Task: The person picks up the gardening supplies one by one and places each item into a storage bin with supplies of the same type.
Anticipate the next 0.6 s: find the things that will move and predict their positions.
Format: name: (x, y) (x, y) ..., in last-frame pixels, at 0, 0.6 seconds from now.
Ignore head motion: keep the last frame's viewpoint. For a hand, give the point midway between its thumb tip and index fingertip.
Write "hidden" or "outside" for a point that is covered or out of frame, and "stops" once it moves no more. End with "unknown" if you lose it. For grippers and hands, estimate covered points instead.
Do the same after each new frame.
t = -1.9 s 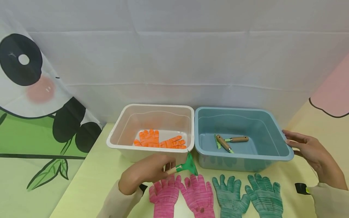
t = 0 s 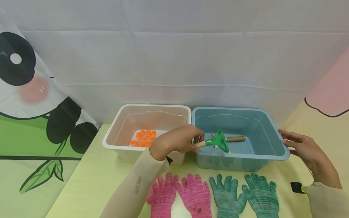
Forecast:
green hand rake with wooden handle: (210, 142) (218, 139)
left hand: (195, 150) (202, 146)

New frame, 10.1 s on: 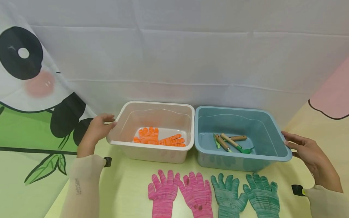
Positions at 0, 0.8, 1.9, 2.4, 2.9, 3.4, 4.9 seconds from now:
right hand: (276, 136) (275, 136) (277, 135) (282, 144) (279, 161) (273, 178) unknown

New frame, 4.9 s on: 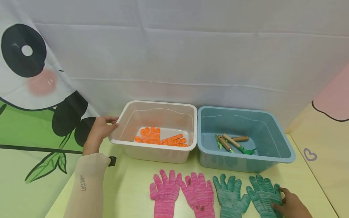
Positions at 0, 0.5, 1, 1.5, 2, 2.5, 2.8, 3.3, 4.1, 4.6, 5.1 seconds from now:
teal knit glove: (266, 197) (266, 197) (266, 196) (265, 195) (264, 194) (263, 193) (261, 192) (257, 192) (247, 191) (237, 190) (227, 189)

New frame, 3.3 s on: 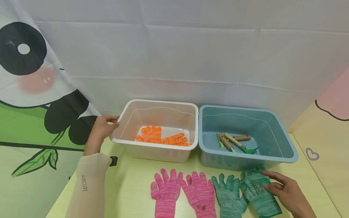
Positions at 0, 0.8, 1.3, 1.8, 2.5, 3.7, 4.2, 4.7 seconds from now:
teal knit glove: (258, 191) (249, 190) (239, 189) (229, 189) (217, 187) (208, 186) (204, 185) (200, 184)
right hand: (256, 176) (245, 174) (237, 173) (224, 175) (212, 174) (203, 173) (200, 172) (196, 171)

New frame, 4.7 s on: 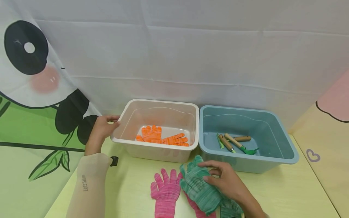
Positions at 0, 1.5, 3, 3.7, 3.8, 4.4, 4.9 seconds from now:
teal knit glove: (200, 184) (186, 165) (180, 123) (174, 119) (174, 118) (176, 136) (176, 136)
right hand: (195, 171) (188, 150) (183, 111) (174, 106) (173, 106) (177, 115) (192, 124)

